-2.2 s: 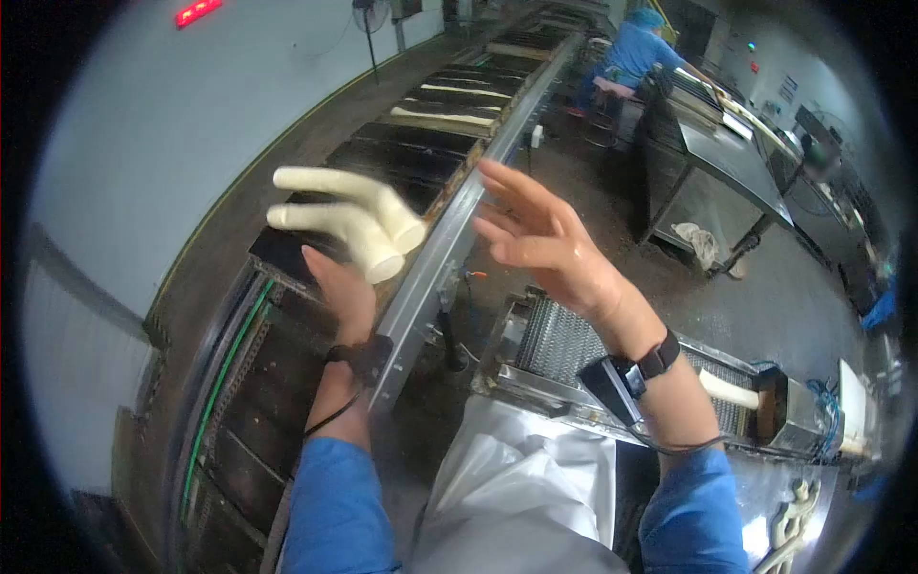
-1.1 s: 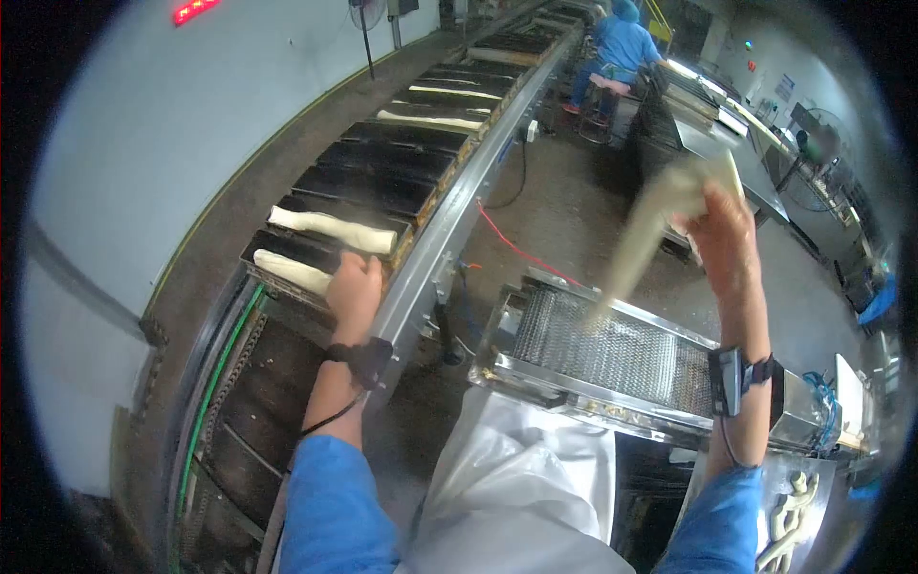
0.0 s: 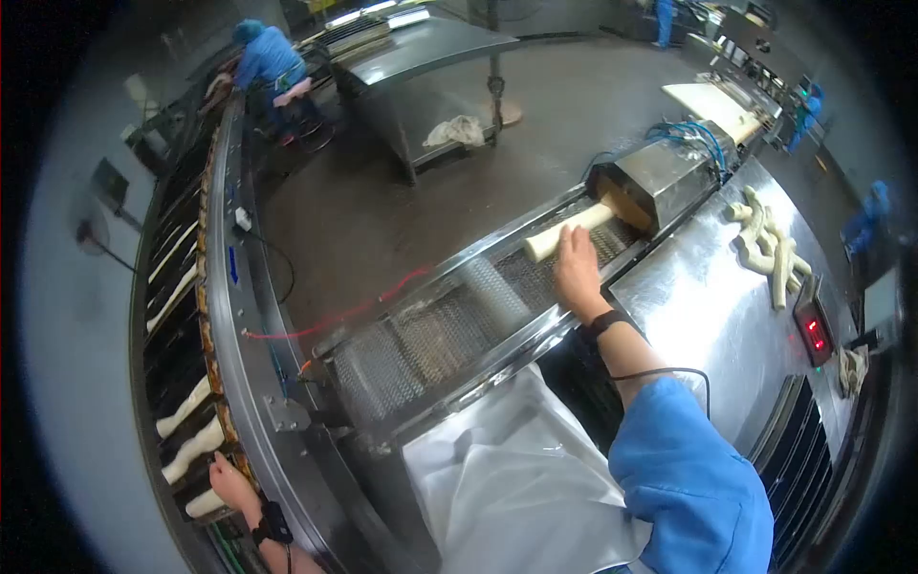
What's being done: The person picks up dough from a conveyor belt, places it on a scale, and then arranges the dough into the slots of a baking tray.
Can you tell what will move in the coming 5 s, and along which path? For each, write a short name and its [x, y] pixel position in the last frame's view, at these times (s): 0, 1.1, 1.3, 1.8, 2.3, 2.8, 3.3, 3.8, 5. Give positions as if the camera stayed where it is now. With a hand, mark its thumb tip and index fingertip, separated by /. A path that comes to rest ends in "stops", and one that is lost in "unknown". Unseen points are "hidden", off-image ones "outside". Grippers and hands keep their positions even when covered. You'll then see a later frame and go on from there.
pale dough log: [208, 502] [221, 539] [225, 554] outside outside outside outside outside hidden
pale dough log: [194, 448] [194, 448] [194, 448] [194, 448] outside outside outside outside hidden
pale dough log: [184, 408] [184, 408] [184, 408] [184, 408] [184, 408] [184, 408] outside outside outside
pale dough log: [569, 230] [527, 279] [518, 298] [146, 390] [196, 497] stops
pale dough log: hidden hidden hidden [538, 312] [538, 312] [547, 299] [382, 464] outside [185, 454]
left hand: [215, 455]/[224, 465] [231, 496]/[245, 509] [243, 513]/[252, 521] [263, 566]/outside outside outside outside outside [236, 449]/[193, 446]
right hand: [566, 258]/[570, 227] [490, 340]/[480, 319] [472, 349]/[470, 327] [130, 451]/[91, 293] [493, 285]/[474, 252] [540, 263]/[525, 237] [471, 303]/[452, 255] outside [626, 271]/[649, 242]

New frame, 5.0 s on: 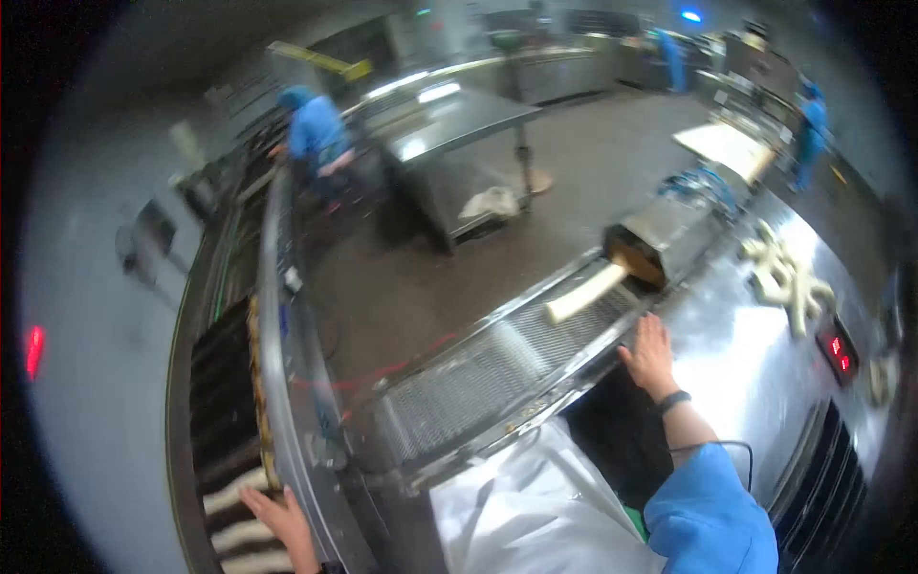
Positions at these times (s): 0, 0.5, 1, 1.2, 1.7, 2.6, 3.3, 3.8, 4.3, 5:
pale dough log: [588, 291] [588, 291] [588, 291] [588, 291] [471, 369] [233, 390] [230, 479] stops
pale dough log: hidden hidden hidden hidden [593, 283] hidden [541, 333] [353, 355] [216, 455] [216, 455]
black slotted baking tray: hidden hidden hidden [230, 399] [221, 414] [212, 454] [213, 442] [210, 444] [210, 443] [216, 427]

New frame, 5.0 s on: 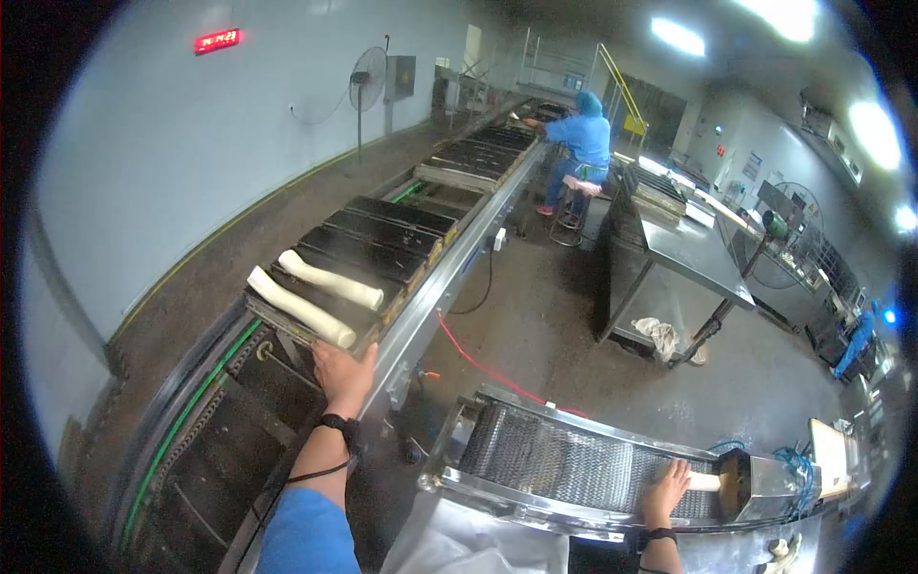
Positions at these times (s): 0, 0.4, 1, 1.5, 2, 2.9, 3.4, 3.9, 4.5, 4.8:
pale dough log: [300, 307] [300, 307] [300, 307] [300, 307] [275, 326] [210, 400] hidden hidden hidden hidden
pale dough log: [331, 281] [331, 281] [331, 281] [331, 281] [331, 281] [331, 281] [219, 390] hidden hidden hidden
pale dough log: [700, 482] [687, 484] [619, 386] [343, 267] [343, 267] [343, 267] [343, 267] [343, 267] [177, 444] [144, 554]
pale dough log: hidden hidden hidden [706, 486] [706, 486] [691, 491] [667, 502] [552, 543] [159, 522] [159, 522]
black slotted baking tray: [356, 270] [350, 267] [332, 271] [335, 277] [148, 550] stops
left hand: [372, 349]/[317, 340] [372, 348]/[313, 340] [366, 347]/[318, 340] [366, 346]/[314, 340] [324, 351]/[290, 335] [255, 411]/[234, 393] [255, 416]/[247, 402] [244, 453]/[210, 428] [226, 463]/[198, 453] [219, 482]/[184, 460]
right hand: [662, 483]/[678, 461] [641, 477]/[651, 460] [673, 321]/[666, 324] [614, 424]/[641, 388] [685, 510]/[705, 498] [644, 482]/[657, 457] [624, 485]/[630, 475] [686, 437]/[660, 350] [655, 471]/[663, 445] [685, 488]/[691, 470]

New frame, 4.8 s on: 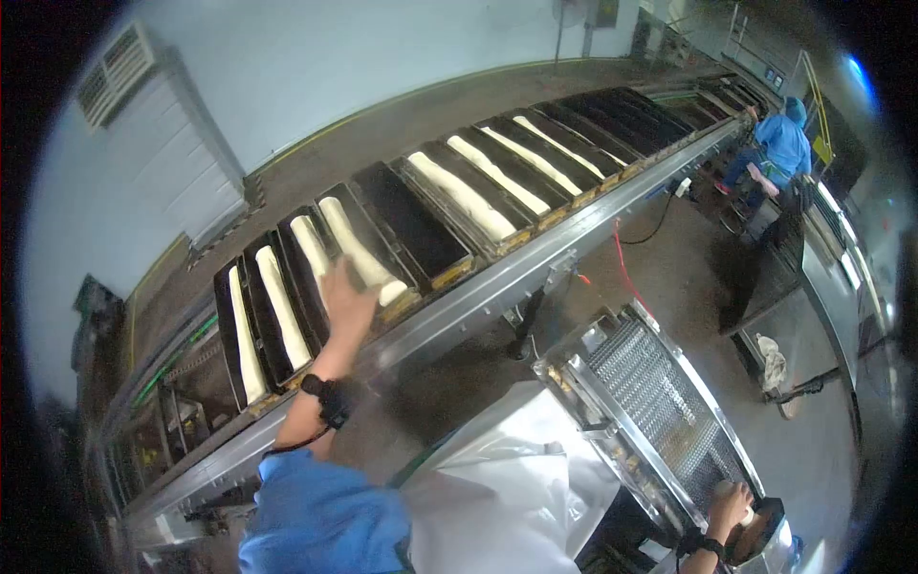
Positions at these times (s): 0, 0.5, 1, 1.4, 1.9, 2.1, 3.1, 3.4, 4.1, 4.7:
pale dough log: [359, 251] [301, 274] [259, 300] stops
pale dough log: [739, 505] [730, 427] [314, 282] [289, 303] [309, 275] [383, 205] [802, 456] [802, 456] hidden hidden
pale dough log: hidden hidden hidden hidden [785, 392] [785, 392] [785, 392] [797, 318] [718, 176] [365, 224]
left hand: [363, 291]/[337, 262] [354, 298]/[335, 268] [316, 292]/[302, 282] [291, 325]/[296, 301] [312, 293]/[295, 255] [358, 216]/[350, 207] [305, 285]/[289, 277] [302, 290]/[290, 287] [380, 247]/[370, 273] [389, 264]/[393, 237]
right hand: [726, 497]/[740, 483] [753, 445]/[779, 403] [548, 471]/[571, 368] [683, 465]/[702, 447] [709, 417]/[714, 401] [699, 369]/[701, 350] [761, 469]/[775, 453] [740, 375]/[747, 354] [803, 242]/[793, 228] [721, 378]/[736, 352]

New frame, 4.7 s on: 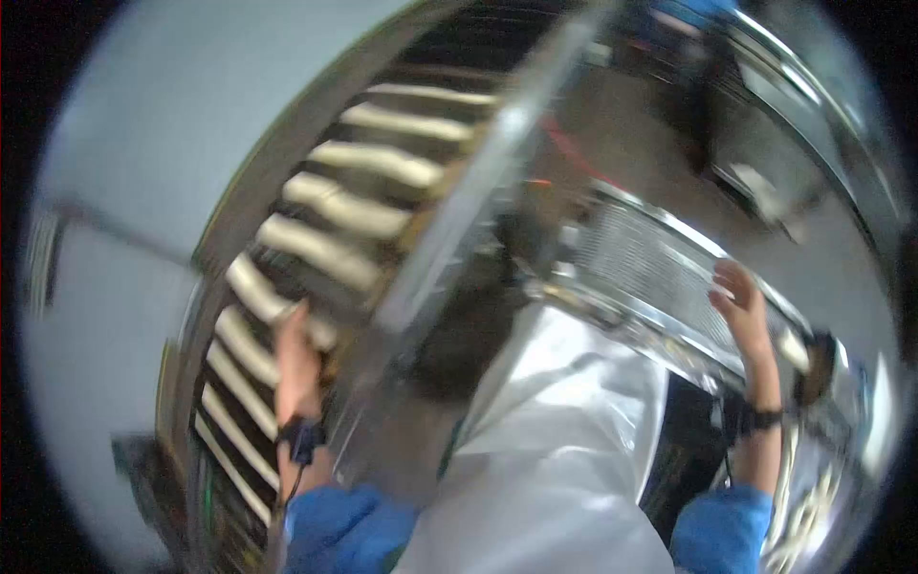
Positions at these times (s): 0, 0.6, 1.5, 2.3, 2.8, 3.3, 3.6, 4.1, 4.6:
pale dough log: hidden [789, 485] hidden hidden hidden [794, 503] [780, 470] [675, 299] [305, 295]
pale dough log: [273, 298] [337, 220] hidden hidden hidden hidden hidden [262, 376] [262, 376]
pale dough log: hidden [800, 355] [800, 355] [768, 343] [741, 320] [769, 339] [716, 259] [268, 314] [273, 309]
left hand: [307, 334]/[298, 303] [356, 248]/[343, 221] [647, 302]/[627, 275] [683, 288]/[684, 257] [641, 269]/[626, 246] [659, 254]/[658, 267] [545, 165]/[565, 177] [283, 318]/[271, 316] [306, 336]/[294, 331]
right hand: [714, 302]/[722, 264] [775, 504]/[782, 499] unknown

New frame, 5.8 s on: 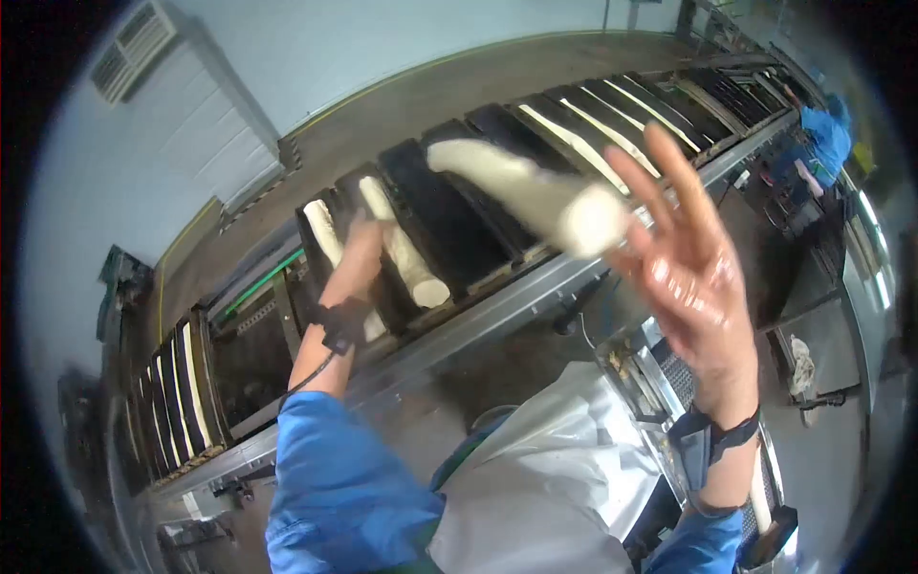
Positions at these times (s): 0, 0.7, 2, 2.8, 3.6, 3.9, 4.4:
pale dough log: [531, 194] [426, 225] [434, 217] [430, 207] [430, 207] [430, 207] hidden
pale dough log: [760, 495] [780, 413] [490, 184] [490, 184] [490, 184] [490, 184] hidden
pale dough log: hidden hidden hidden [819, 316] [563, 152] stops
left hand: [381, 228]/[367, 208] [394, 241]/[396, 247] [448, 237]/[399, 236] [469, 243]/[474, 200] [621, 188]/[626, 167] [679, 201]/[689, 188] [684, 182]/[686, 150]
right hand: [665, 265]/[645, 145] [760, 387]/[777, 378] [752, 475]/[769, 455] [867, 354]/[869, 333] [794, 420]/[809, 418] [788, 471]/[796, 483] [792, 451]/[801, 466]

